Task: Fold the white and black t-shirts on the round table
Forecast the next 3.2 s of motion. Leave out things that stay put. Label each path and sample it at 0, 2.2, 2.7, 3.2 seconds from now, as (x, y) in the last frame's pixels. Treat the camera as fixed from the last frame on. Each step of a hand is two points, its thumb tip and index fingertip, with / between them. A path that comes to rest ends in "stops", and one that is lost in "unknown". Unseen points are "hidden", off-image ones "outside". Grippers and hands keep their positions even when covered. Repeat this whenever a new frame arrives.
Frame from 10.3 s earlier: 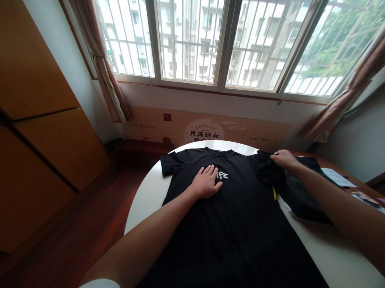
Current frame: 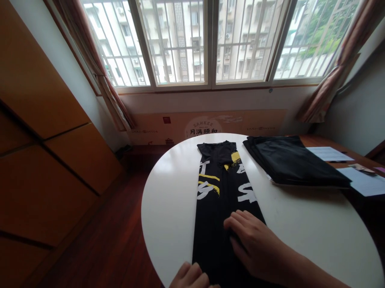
black t-shirt with white and yellow print: (224, 212) (227, 204) (224, 205) (224, 193)

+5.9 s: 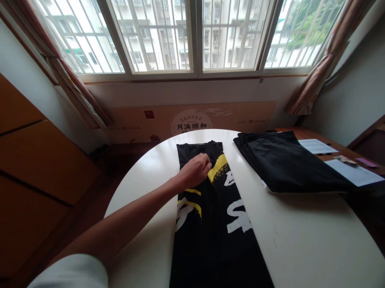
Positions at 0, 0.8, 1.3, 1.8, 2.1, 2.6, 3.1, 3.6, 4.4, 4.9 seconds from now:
black t-shirt with white and yellow print: (212, 218) (207, 209) (210, 206) (207, 174) (207, 171) (201, 176) (206, 198) (210, 195) (288, 164) (288, 157)
left hand: (210, 165)/(209, 168) (187, 201)/(183, 205) (184, 191)/(190, 182) (187, 152)/(184, 152) (181, 150)/(177, 149) (176, 187)/(172, 167) (200, 174)/(195, 162) (183, 172)/(176, 176) (260, 149)/(259, 146) (280, 168)/(267, 159)

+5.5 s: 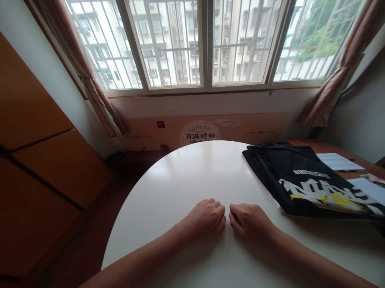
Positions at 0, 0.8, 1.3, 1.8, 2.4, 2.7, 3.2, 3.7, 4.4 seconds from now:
left hand: (222, 217)/(218, 222) (226, 224)/(221, 225) (220, 228)/(222, 197) (225, 236)/(224, 196) (227, 238)/(225, 196) unknown
right hand: (231, 215)/(235, 224) (233, 218)/(236, 226) (225, 229)/(220, 199) (224, 235)/(218, 200) (225, 232)/(219, 198) unknown

